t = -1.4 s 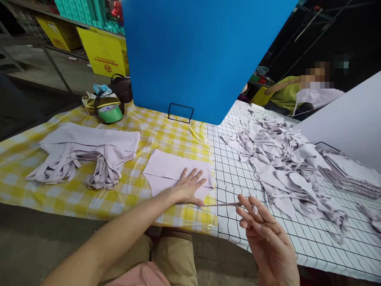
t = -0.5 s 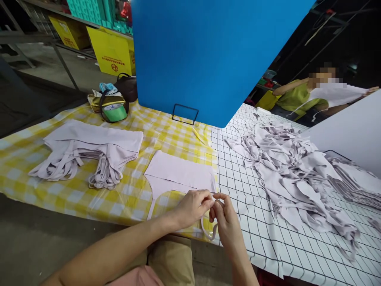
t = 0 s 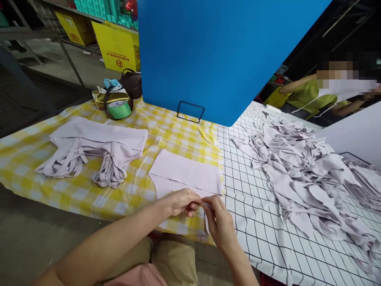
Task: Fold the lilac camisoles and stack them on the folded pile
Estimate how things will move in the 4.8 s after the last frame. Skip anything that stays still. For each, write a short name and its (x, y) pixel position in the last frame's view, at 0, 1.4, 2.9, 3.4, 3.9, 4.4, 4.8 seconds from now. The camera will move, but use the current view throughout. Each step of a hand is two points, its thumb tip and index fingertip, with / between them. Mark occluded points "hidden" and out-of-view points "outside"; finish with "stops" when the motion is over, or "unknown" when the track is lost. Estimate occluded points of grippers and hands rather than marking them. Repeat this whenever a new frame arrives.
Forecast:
left hand: (207, 204)/(199, 205) (200, 182)/(201, 184) (185, 184)/(195, 179) (165, 201)/(171, 179) (165, 202)/(173, 179) (174, 207)/(179, 204) (175, 205)/(178, 205)
right hand: (207, 205)/(202, 205) (207, 184)/(204, 187) (206, 250)/(208, 238) unknown

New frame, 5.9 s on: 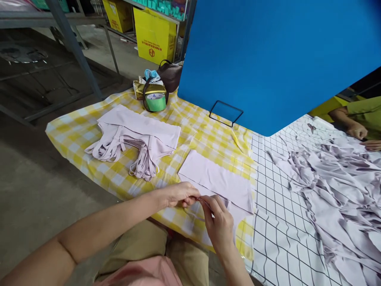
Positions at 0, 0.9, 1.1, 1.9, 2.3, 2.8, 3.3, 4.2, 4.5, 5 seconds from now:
lilac camisole: (216, 182) (218, 181) (219, 181) (220, 182) (219, 182) (212, 180) (227, 173) (202, 205) (207, 203) (138, 145)
left hand: (205, 196)/(194, 200) (202, 179)/(201, 180) (201, 179)/(201, 181) (198, 182)/(201, 183) (197, 182)/(201, 183) (192, 157)/(188, 153) (199, 144)/(193, 144) (161, 196)/(172, 203) (164, 188)/(175, 194) (91, 101)/(97, 108)
right hand: (205, 201)/(199, 200) (209, 181)/(206, 185) (209, 182)/(205, 185) (205, 189)/(206, 187) (179, 248)/(183, 225) (246, 182)/(250, 186) (275, 181)/(271, 185) (244, 243)/(234, 238) (257, 237)/(247, 232) (191, 150)/(191, 163)

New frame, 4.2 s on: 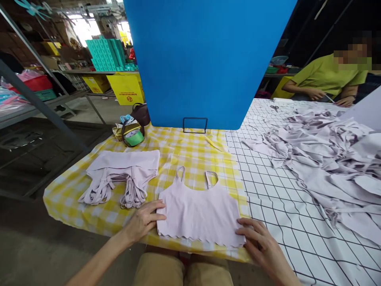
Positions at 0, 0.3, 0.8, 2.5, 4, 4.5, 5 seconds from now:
lilac camisole: (199, 213) (198, 208) (118, 177) (126, 164) stops
lilac camisole: hidden hidden hidden (261, 147) (191, 204) (191, 205) (200, 198)
left hand: (155, 217)/(168, 220) (151, 207)/(163, 209) (75, 157)/(83, 161) (174, 183)/(174, 178) (182, 231)/(186, 227) (197, 240)/(204, 233) (178, 223)/(181, 218)
right hand: (245, 236)/(236, 234) (246, 222)/(240, 222) (158, 166)/(162, 176) (264, 156)/(259, 160) (223, 205)/(213, 202) (221, 188)/(219, 192) (233, 181)/(231, 185)

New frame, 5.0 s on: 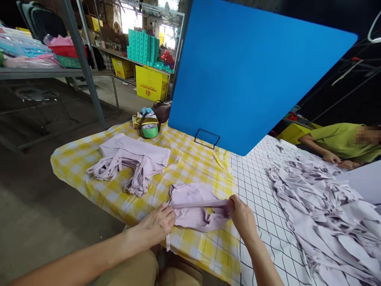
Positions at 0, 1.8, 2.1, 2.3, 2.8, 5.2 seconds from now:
lilac camisole: (198, 207) hidden (206, 239) (199, 228) (199, 207) (196, 207)

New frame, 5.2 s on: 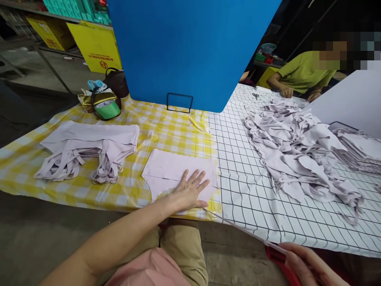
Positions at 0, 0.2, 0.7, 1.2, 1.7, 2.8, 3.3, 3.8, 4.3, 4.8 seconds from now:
left hand: (208, 205)/(209, 181) (210, 204)/(213, 184) (222, 203)/(218, 214) (203, 191)/(201, 190) (194, 179)/(196, 180) (193, 178)/(194, 181) (193, 179)/(195, 180) (193, 189)/(198, 181) (169, 180)/(178, 168) (165, 194)/(168, 174)

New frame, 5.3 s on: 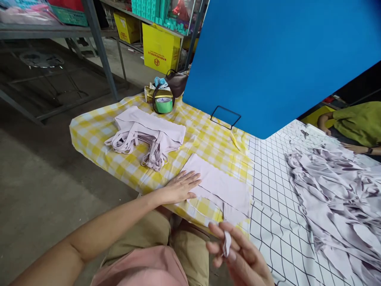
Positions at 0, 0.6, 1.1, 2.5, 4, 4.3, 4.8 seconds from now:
left hand: (195, 196)/(202, 182) (207, 198)/(212, 198) (209, 197)/(206, 201) (199, 183)/(198, 183) (198, 174)/(203, 173) (197, 180)/(204, 171) (210, 187)/(216, 178)
right hand: (228, 245)/(221, 225) (210, 198)/(205, 208) (207, 198)/(203, 211) (208, 184)/(206, 188) (202, 218)/(202, 210) (189, 230)/(191, 219) (216, 243)/(224, 234)

